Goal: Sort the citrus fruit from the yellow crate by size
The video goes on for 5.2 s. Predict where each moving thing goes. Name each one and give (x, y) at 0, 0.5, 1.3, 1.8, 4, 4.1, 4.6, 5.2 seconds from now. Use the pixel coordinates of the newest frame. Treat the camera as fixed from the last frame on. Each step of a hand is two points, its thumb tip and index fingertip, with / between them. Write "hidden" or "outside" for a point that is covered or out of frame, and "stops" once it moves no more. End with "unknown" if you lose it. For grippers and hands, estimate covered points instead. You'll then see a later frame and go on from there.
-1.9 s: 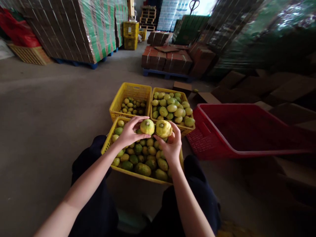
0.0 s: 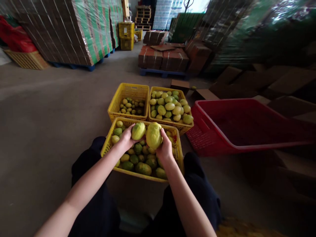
small yellow-green lemon: (138, 131) (133, 126) (133, 127) (132, 126) (147, 128) (146, 127) (145, 126) (144, 123)
large bumpy yellow lemon: (154, 136) (154, 139) (155, 137) (156, 136) (163, 128) (162, 129) (161, 129) (163, 127)
left hand: (135, 124)/(138, 123) (129, 120)/(141, 122) (131, 126)/(138, 122) (128, 123)/(139, 124) (150, 135)/(146, 121) (150, 135)/(145, 120) (149, 135)/(144, 119) (146, 131)/(138, 120)
right hand: (160, 128)/(155, 128) (157, 129)/(153, 131) (159, 127)/(150, 130) (160, 127)/(151, 131) (156, 134)/(167, 122) (156, 133)/(166, 122) (155, 134)/(165, 121) (158, 134)/(168, 125)

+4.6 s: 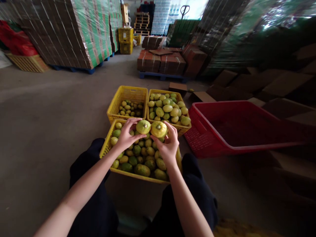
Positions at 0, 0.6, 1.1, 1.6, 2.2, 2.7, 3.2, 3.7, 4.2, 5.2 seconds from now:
small yellow-green lemon: (143, 127) (142, 124) (141, 128) (132, 132) (133, 131) (132, 136) stops
large bumpy yellow lemon: (159, 130) (161, 128) (155, 135) (158, 136) (155, 139) (149, 143) stops
left hand: (147, 135)/(142, 121) (144, 132)/(137, 121) (135, 123)/(137, 120) (131, 122)/(137, 124) (132, 123)/(137, 123) (133, 124)/(136, 130) stops
right hand: (153, 135)/(163, 123) (156, 135)/(165, 126) (163, 131)/(156, 130) (164, 129)/(157, 128) (162, 128)/(154, 130) (153, 136)/(147, 135) stops

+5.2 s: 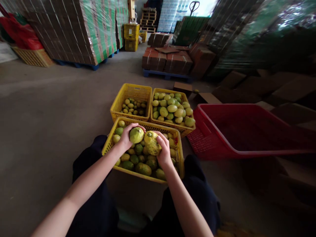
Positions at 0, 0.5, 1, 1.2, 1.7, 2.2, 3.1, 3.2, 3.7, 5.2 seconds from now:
small yellow-green lemon: (137, 135) (136, 134) (136, 134) (136, 134) (136, 134) (136, 128) (135, 128) (134, 129) (134, 130) (136, 131)
large bumpy yellow lemon: (153, 142) (152, 142) (152, 142) (151, 142) (151, 142) (152, 137) (154, 137) (155, 138) (153, 136) (152, 137)
left hand: (138, 123)/(140, 129) (138, 123)/(140, 127) (137, 123)/(140, 127) (137, 123)/(140, 127) (137, 124)/(140, 125) (134, 119)/(137, 122) (132, 120)/(136, 120) (131, 119)/(135, 120) (131, 122)/(135, 122) (133, 122)/(142, 122)
right hand: (156, 136)/(150, 134) (156, 135)/(150, 134) (156, 135)/(150, 133) (156, 135)/(150, 133) (156, 135)/(150, 134) (157, 132)/(154, 129) (160, 129)/(153, 131) (160, 129)/(154, 131) (161, 130)/(155, 129) (156, 133)/(156, 129)

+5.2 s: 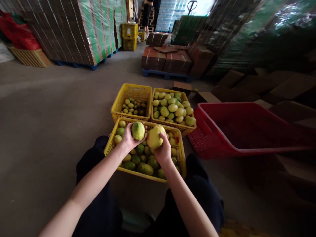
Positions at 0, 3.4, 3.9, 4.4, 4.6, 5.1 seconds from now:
large bumpy yellow lemon: (156, 137) (180, 104) stops
large green-yellow lemon: hidden (144, 169) (144, 167) (179, 144) (185, 147) (184, 146)
left hand: (135, 123)/(144, 122) (128, 166)/(130, 163) (131, 153)/(129, 152) unknown
right hand: (158, 133)/(158, 129) (146, 160)/(145, 157) (138, 153)/(139, 150) (183, 134)/(172, 135) (194, 140)/(186, 136) (191, 139)/(185, 136)

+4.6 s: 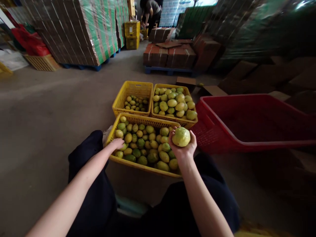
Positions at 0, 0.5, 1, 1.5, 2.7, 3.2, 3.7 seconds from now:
large green-yellow lemon: (181, 137) (181, 137) (177, 134) (172, 133) (136, 198) (149, 196) (161, 194)
left hand: (123, 146)/(123, 146) (127, 145)/(126, 142) (125, 133)/(127, 129) (127, 123)/(126, 119) (129, 114)/(136, 115) (132, 115)/(139, 116) (133, 117)/(140, 114)
right hand: (190, 131)/(182, 126) (188, 130)/(181, 127) (183, 127)/(178, 125) (177, 125)/(174, 124) (103, 199)/(102, 196) unknown

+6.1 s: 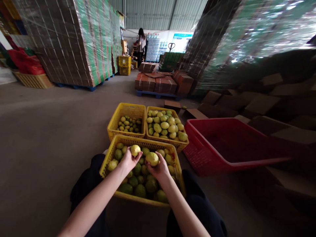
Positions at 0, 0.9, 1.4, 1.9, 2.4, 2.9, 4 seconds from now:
large green-yellow lemon: (152, 159) (153, 156) (162, 148) (159, 150) (160, 150) (151, 153) (151, 156)
small yellow lemon: (135, 151) (141, 155) (145, 146) (145, 148) (145, 150) (139, 144) (133, 150)
left hand: (133, 147)/(136, 145) (141, 146)/(142, 148) (149, 151)/(143, 139) (149, 154)/(144, 141) (147, 158)/(142, 143) (138, 138)/(140, 139) (131, 146)/(139, 147)
right hand: (154, 152)/(152, 154) (154, 150)/(155, 149) (153, 152)/(163, 141) (151, 155)/(162, 143) (153, 158)/(163, 145) (150, 157)/(154, 151) (154, 149)/(150, 152)

